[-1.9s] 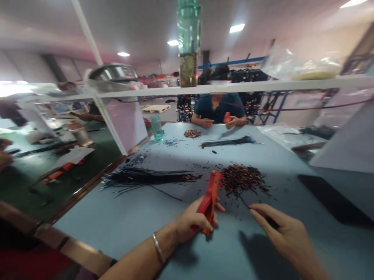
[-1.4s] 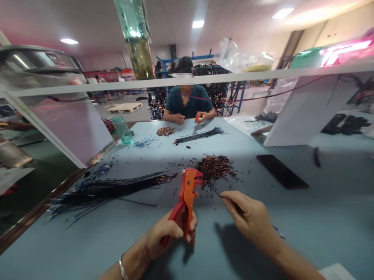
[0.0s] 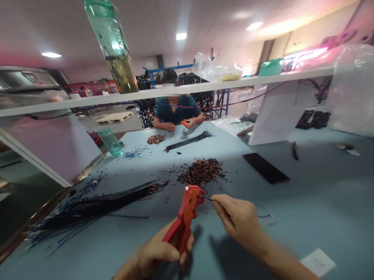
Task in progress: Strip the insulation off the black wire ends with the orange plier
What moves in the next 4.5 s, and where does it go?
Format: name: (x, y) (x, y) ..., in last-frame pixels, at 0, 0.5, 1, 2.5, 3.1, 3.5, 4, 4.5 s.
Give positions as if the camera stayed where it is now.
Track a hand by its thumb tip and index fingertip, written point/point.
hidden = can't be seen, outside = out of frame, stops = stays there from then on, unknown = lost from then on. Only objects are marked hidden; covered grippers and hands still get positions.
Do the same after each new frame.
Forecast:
orange and red wire stripping plier: (186, 219) (186, 218) (186, 216) (186, 228) stops
black wire with blue tip: (220, 205) (215, 218) (221, 206) (221, 215) stops
left hand: (178, 261)/(195, 221) (178, 260)/(196, 221) (177, 258)/(194, 221) (178, 273)/(199, 230) (190, 261)/(200, 241) (191, 249)/(196, 247) (192, 247)/(194, 249) (194, 248)/(194, 250)
right hand: (217, 202)/(211, 204) (211, 213)/(207, 217) (217, 203)/(213, 209) (214, 210)/(210, 214) stops

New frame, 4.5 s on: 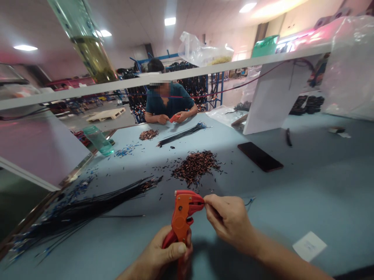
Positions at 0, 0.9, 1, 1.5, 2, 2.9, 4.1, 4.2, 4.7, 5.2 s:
orange and red wire stripping plier: (181, 226) (173, 213) (168, 209) (174, 213) (166, 206) (187, 227) (192, 232) stops
black wire with blue tip: (214, 211) (214, 201) (215, 197) (215, 201) (210, 200) (212, 220) (253, 233) stops
left hand: (187, 246)/(189, 246) (179, 235)/(183, 228) (175, 230)/(182, 219) (178, 238)/(186, 220) (178, 229)/(178, 207) (182, 234)/(186, 208) (181, 237)/(189, 213) stops
right hand: (209, 204)/(205, 211) (209, 197)/(205, 202) (209, 195)/(205, 199) (208, 197)/(203, 199) (203, 200)/(202, 205) (196, 206)/(199, 213) (193, 223)/(201, 225) (194, 224)/(201, 225) (197, 225)/(199, 225) (192, 227)/(199, 227)

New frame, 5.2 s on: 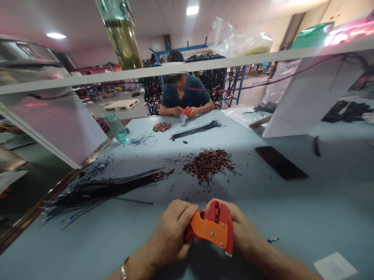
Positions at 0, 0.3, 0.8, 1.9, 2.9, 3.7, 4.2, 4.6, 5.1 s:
orange and red wire stripping plier: (203, 229) (203, 226) (200, 224) (178, 197) (189, 213) (190, 214) (188, 211) (172, 195) (201, 224)
black wire with blue tip: (272, 240) (273, 241) (272, 243) (220, 195) (229, 204) (227, 204) (220, 201) (222, 194) (223, 203)
left hand: (190, 231)/(201, 209) (189, 230)/(200, 214) (189, 228)/(198, 217) (177, 209)/(190, 203) (189, 235)/(203, 226) (194, 228)/(198, 231) (197, 227)/(190, 232) (182, 212)/(184, 202) (186, 225)/(194, 210)
right hand: (205, 222)/(211, 223) (202, 222)/(210, 223) (200, 222)/(207, 224) (215, 193)/(214, 200) (218, 198)/(215, 204) (217, 198)/(217, 207) (216, 198)/(213, 204) (217, 193)/(215, 198) (209, 201)/(211, 207)

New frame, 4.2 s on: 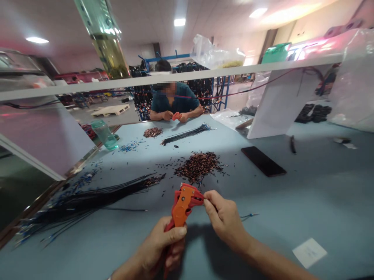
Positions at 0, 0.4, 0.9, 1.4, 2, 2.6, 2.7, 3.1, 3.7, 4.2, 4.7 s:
orange and red wire stripping plier: (179, 215) (163, 200) (192, 226) (192, 227) (192, 229) (181, 211) (171, 202) (180, 218) stops
black wire with blue tip: (209, 201) (211, 195) (212, 203) (243, 226) (241, 226) (204, 208) (207, 200) (214, 198) (214, 204) stops
left hand: (187, 229)/(181, 236) (173, 216)/(175, 206) (178, 229)/(185, 214) (176, 231)/(186, 213) (176, 233)/(185, 223) (182, 226)/(181, 222) (180, 224)/(181, 219) (179, 242)/(190, 232) (180, 246)/(191, 237) (182, 244)/(188, 239) (188, 242)/(183, 245)
right hand: (205, 199)/(203, 206) (206, 194)/(205, 200) (198, 203)/(202, 209) (190, 221)/(197, 224) (187, 224)/(195, 225) (195, 210)/(198, 214) (200, 202)/(201, 205) (206, 197)/(205, 200) (205, 202)/(206, 209) (207, 202)/(207, 210) (208, 203)/(208, 212)

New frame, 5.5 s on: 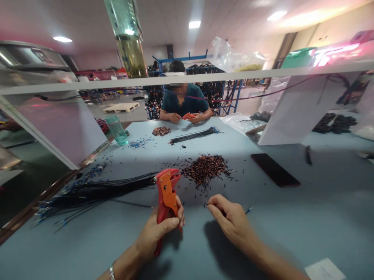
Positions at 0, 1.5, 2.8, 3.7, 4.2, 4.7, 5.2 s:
orange and red wire stripping plier: (167, 199) (198, 232) (188, 216) (187, 220) stops
black wire with blue tip: (218, 208) (240, 216) (215, 216) (224, 206) (223, 209) (223, 212) (222, 212)
left hand: (179, 218)/(180, 206) (183, 231)/(192, 214) (185, 225)/(186, 219) (185, 243)/(197, 239) (185, 245)/(198, 240) stops
right hand: (210, 204)/(212, 212) (203, 224)/(206, 225) (200, 217)/(200, 220) (214, 202)/(212, 208) (214, 205)/(210, 209) (215, 206)/(207, 208) (214, 206)/(207, 208)

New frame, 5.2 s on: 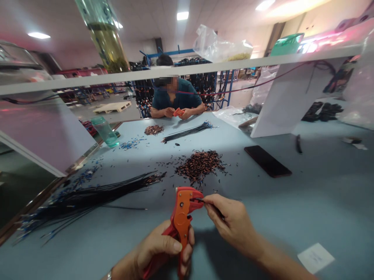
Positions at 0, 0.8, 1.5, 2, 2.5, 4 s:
orange and red wire stripping plier: (181, 222) (182, 223) (158, 200) (196, 233) (194, 230) (191, 226)
black wire with blue tip: (216, 210) (217, 212) (214, 202) (210, 210) (233, 213) (231, 215)
left hand: (181, 250)/(193, 242) (188, 247)/(184, 254) (170, 219)/(173, 207) (182, 238)/(188, 223) (180, 236)/(186, 221) (178, 231)/(183, 230)
right hand: (208, 205)/(201, 207) (210, 206)/(206, 214) (207, 199)/(204, 203) (199, 216)/(202, 217) (194, 227)/(199, 229) (191, 227)/(193, 233)

